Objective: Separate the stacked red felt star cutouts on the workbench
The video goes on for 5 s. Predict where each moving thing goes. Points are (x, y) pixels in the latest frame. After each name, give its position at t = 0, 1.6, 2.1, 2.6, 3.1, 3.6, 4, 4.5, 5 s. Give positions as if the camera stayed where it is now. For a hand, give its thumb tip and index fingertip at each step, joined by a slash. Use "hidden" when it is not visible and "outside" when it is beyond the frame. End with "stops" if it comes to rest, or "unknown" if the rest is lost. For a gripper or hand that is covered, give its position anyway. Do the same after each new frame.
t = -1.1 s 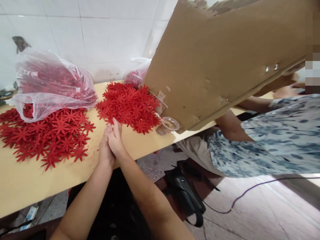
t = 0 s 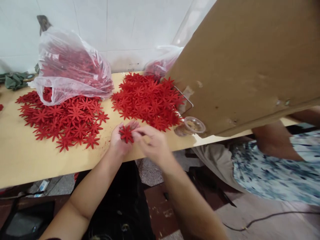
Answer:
small stack of red felt stars: (126, 134) hidden hidden hidden (133, 124) (124, 122) (125, 124) (123, 122) (125, 125)
left hand: (123, 124)/(132, 123) (139, 117)/(132, 108) unknown

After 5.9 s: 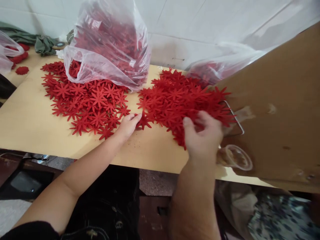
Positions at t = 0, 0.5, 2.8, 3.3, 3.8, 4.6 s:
small stack of red felt stars: (143, 121) (147, 125) hidden hidden hidden (162, 140)
left hand: (142, 114)/(145, 117) (147, 118)/(151, 115) unknown
right hand: (174, 120)/(182, 113) (147, 122)/(146, 125) unknown

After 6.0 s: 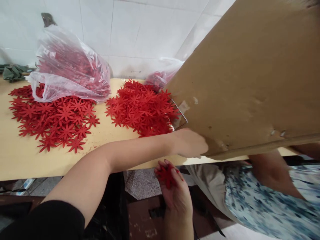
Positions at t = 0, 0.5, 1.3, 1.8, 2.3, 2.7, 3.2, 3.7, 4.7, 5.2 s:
small stack of red felt stars: (166, 174) (149, 156) (114, 138) (103, 129) (116, 130) (117, 132) (114, 131) (117, 133) stops
red felt star cutout: hidden hidden hidden hidden hidden hidden (126, 124) (132, 113) (133, 104) (129, 104)
left hand: (202, 157)/(195, 154) (156, 136)/(146, 120) (108, 126)/(117, 127) (96, 116)/(101, 120) (113, 125)/(115, 123) (117, 130)/(117, 126) (116, 128)/(114, 126) (118, 131)/(116, 129) stops
right hand: (173, 168)/(169, 163) (168, 152)/(154, 134) (132, 126)/(119, 124) (100, 132)/(105, 126) (117, 126)/(118, 129) (123, 125)/(121, 129) (129, 122)/(129, 123) (134, 110)/(137, 111) (135, 101)/(137, 110) (129, 100)/(132, 107)

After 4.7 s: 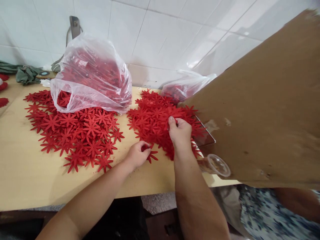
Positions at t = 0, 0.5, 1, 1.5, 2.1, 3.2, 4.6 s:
small stack of red felt stars: (150, 153) (150, 152) (145, 151) (140, 145) (145, 143) (140, 142) (145, 142)
red felt star cutout: (166, 120) (163, 120) (155, 122) (147, 133) hidden hidden hidden
left hand: (150, 150)/(151, 149) (149, 149)/(149, 148) (149, 141)/(146, 144) (144, 136)/(145, 136) (145, 138)/(143, 140) (144, 135)/(143, 134) (147, 137)/(146, 138)
right hand: (170, 117)/(169, 126) (166, 116)/(166, 124) (158, 123)/(159, 123) (150, 131)/(151, 139) (146, 142)/(145, 142) (156, 145)/(154, 149) (166, 137)/(162, 142)

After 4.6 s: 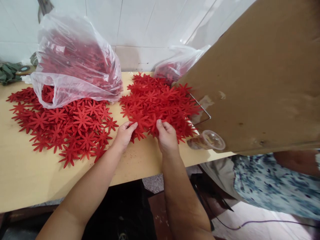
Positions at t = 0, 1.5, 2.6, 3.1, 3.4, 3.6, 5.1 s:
red felt star cutout: (157, 123) (161, 94) (162, 84) (162, 78) hidden hidden hidden
right hand: (158, 120)/(155, 126) (164, 86)/(166, 94) (153, 89)/(158, 91) (154, 90)/(157, 90) (152, 93)/(155, 85) (151, 99)/(152, 93) (151, 107)/(154, 114)

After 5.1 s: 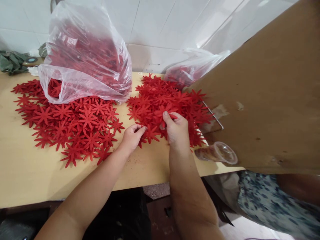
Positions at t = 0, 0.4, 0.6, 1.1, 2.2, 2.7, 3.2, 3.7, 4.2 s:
red felt star cutout: (166, 112) (165, 108) (171, 103) hidden hidden hidden hidden hidden hidden
left hand: (146, 128)/(145, 131) (146, 128)/(145, 131) (146, 128)/(145, 131) (146, 129)/(146, 131) (147, 128)/(147, 131) (146, 127)/(145, 129) (141, 131)/(146, 124) (142, 131)/(144, 122) (148, 130)/(147, 124)
right hand: (162, 111)/(165, 119) (163, 107)/(164, 111) (169, 101)/(169, 109) (162, 103)/(169, 102) (154, 127)/(155, 123) (151, 125)/(152, 120) unknown

